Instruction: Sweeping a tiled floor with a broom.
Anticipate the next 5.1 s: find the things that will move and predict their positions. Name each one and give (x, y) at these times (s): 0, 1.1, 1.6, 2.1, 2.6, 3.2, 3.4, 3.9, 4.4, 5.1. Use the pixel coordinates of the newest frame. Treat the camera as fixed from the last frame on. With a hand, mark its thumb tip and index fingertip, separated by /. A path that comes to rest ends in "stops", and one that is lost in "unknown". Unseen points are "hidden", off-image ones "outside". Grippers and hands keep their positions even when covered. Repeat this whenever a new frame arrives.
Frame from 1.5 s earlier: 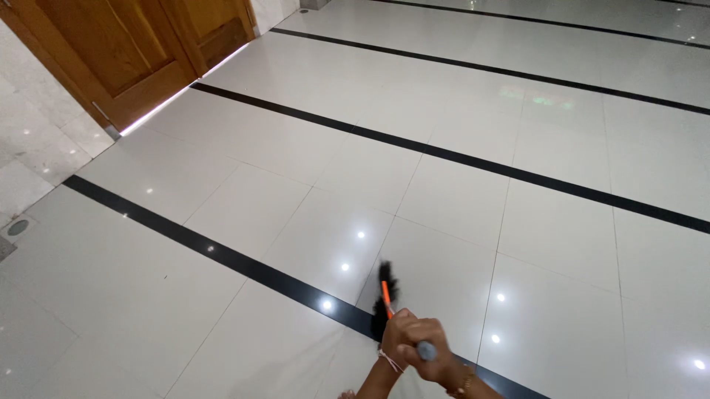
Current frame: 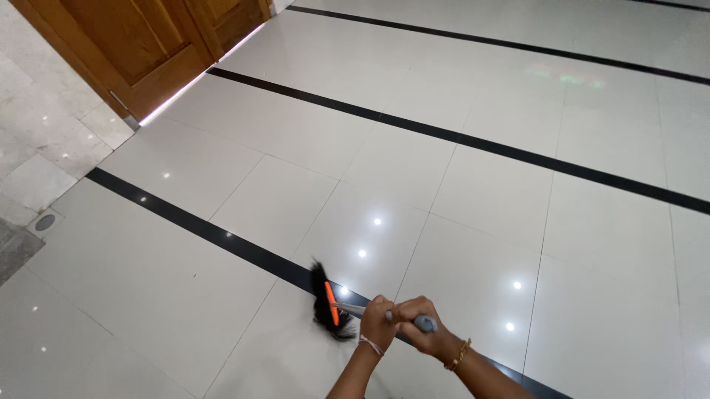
broom with black bristles, orange head and grey handle: (335, 305) (328, 320) (368, 275) (310, 292) (396, 260) (321, 287) (368, 282) (349, 273) (328, 303) (293, 284)
left hand: (396, 315)/(394, 318) (398, 307)/(391, 315) (412, 283)/(408, 284) (379, 274)/(379, 279) (398, 274)/(397, 267) (380, 279)/(377, 282) (396, 296)/(397, 299) (408, 280)/(397, 288) (383, 299)/(376, 303) (375, 276)/(370, 282)
right hand: (404, 328)/(414, 327) (394, 308)/(414, 313) (381, 286)/(387, 296) (384, 264)/(402, 279) (370, 290)/(393, 293) (374, 275)/(382, 284) (369, 299)/(381, 305) (396, 282)/(419, 288) (368, 301)/(384, 304) (377, 272)/(396, 282)

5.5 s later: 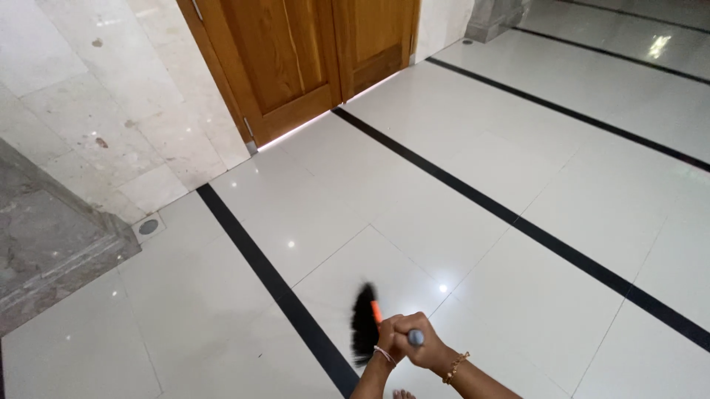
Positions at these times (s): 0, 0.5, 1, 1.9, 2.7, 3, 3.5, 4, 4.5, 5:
broom with black bristles, orange head and grey handle: (373, 317) (376, 298) (333, 337) (346, 277) (370, 265) (342, 266) (414, 270) (350, 248) (394, 280) (368, 251)
left hand: (414, 325)/(411, 332) (419, 319)/(406, 322) (399, 326)/(394, 332) (396, 293)/(399, 288) (423, 271)/(422, 268) (397, 276)/(393, 275) (422, 297)/(421, 294) (407, 278)/(407, 276) (413, 314)/(411, 314) (423, 282)/(423, 283)
right hand: (400, 336)/(414, 344) (387, 326)/(412, 333) (391, 328)/(406, 338) (405, 286)/(418, 296) (423, 259)/(429, 274) (400, 268)/(413, 278) (387, 299)/(404, 305) (412, 267)/(428, 280) (395, 299)/(397, 308) (414, 278)/(434, 286)

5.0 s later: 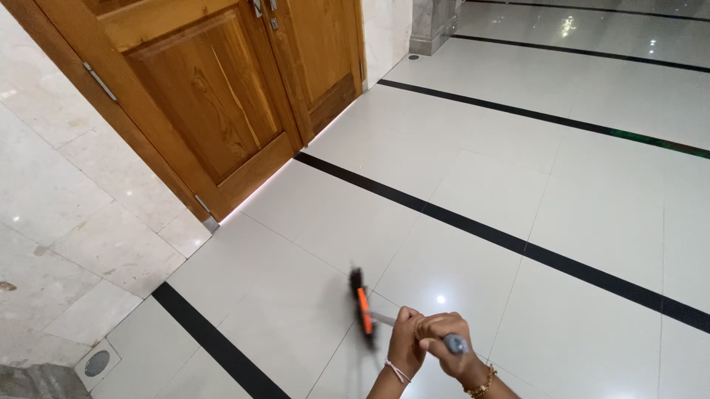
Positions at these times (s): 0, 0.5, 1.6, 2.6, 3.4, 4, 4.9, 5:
broom with black bristles, orange head and grey handle: (366, 313) (367, 328) (314, 335) (326, 311) (385, 288) (337, 289) (313, 244) (302, 250)
left hand: (430, 330)/(430, 332) (418, 334)/(415, 335) (382, 347)/(386, 346) (400, 325)/(401, 322) (441, 306)/(431, 311) (395, 303)/(395, 303) (380, 268)/(382, 272) (371, 270)/(372, 272)
right hand: (423, 342)/(446, 346) (403, 346)/(417, 353) (382, 356)/(402, 359) (412, 324)/(432, 329) (426, 307)/(448, 313) (383, 299)/(395, 303) (374, 260)/(394, 265) (366, 261)/(383, 266)

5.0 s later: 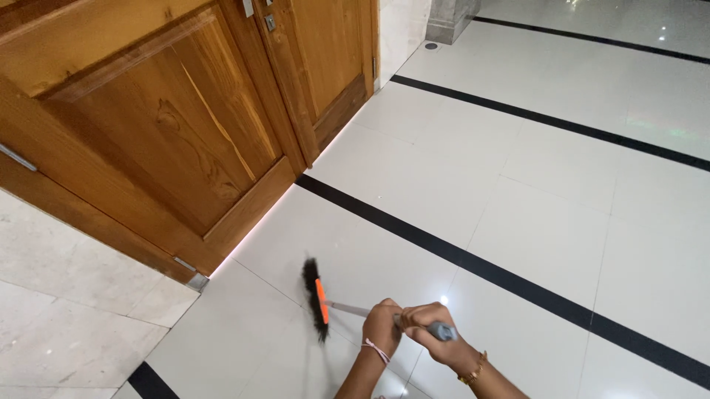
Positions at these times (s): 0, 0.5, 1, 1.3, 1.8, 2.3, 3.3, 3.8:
broom with black bristles, orange head and grey handle: (324, 303) (390, 297) (352, 250) (331, 246) (382, 230) (330, 207) (337, 195) (360, 213)
left hand: (402, 319)/(403, 321) (420, 327)/(408, 330) (424, 286)/(414, 297) (393, 269)/(393, 272) (425, 239)/(419, 241) (384, 211)/(384, 216) (379, 229)/(380, 232) (409, 238)/(403, 240)
right hand: (409, 330)/(430, 337) (398, 337)/(406, 342) (407, 300)/(425, 309) (395, 267)/(411, 271) (406, 234)/(422, 235) (389, 189)/(397, 197) (378, 228)/(398, 232) (393, 224)/(405, 226)

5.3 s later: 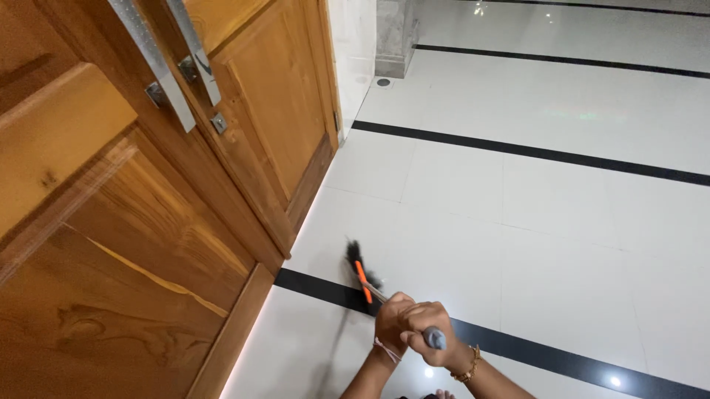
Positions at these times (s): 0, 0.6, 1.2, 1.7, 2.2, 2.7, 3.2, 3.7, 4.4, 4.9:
broom with black bristles, orange head and grey handle: (365, 284) (390, 303) (413, 263) (380, 285) (426, 269) (368, 247) (425, 272) (478, 220) (480, 272) (512, 260)
left hand: (428, 316)/(420, 319) (436, 315)/(428, 320) (467, 290)/(464, 296) (437, 291)/(427, 297) (466, 293)/(456, 296) (437, 268)/(442, 273) (462, 294)/(455, 297) (523, 269)/(519, 272) (526, 327)/(511, 322) (569, 342)/(561, 340)
right hand: (409, 338)/(428, 335) (428, 323)/(443, 329) (458, 299)/(477, 306) (429, 296)/(442, 303) (455, 295)/(474, 301) (462, 268)/(475, 281) (453, 293)/(464, 301) (522, 259)/(528, 273) (518, 308)/(518, 319) (594, 324)/(596, 344)

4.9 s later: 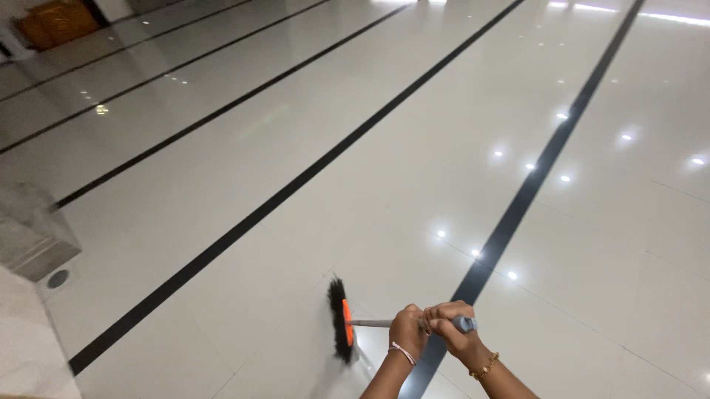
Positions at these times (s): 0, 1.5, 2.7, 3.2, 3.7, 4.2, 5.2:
broom with black bristles, orange head and grey handle: (349, 323) (490, 303) (576, 298) (574, 329) (625, 351) outside outside
left hand: (429, 321)/(425, 326) (490, 348)/(484, 356) (632, 376)/(629, 377) (594, 388)/(587, 381) outside outside outside
right hand: (435, 323)/(450, 332) (470, 363)/(474, 371) (669, 377)/outside (599, 366)/(607, 382) outside outside outside

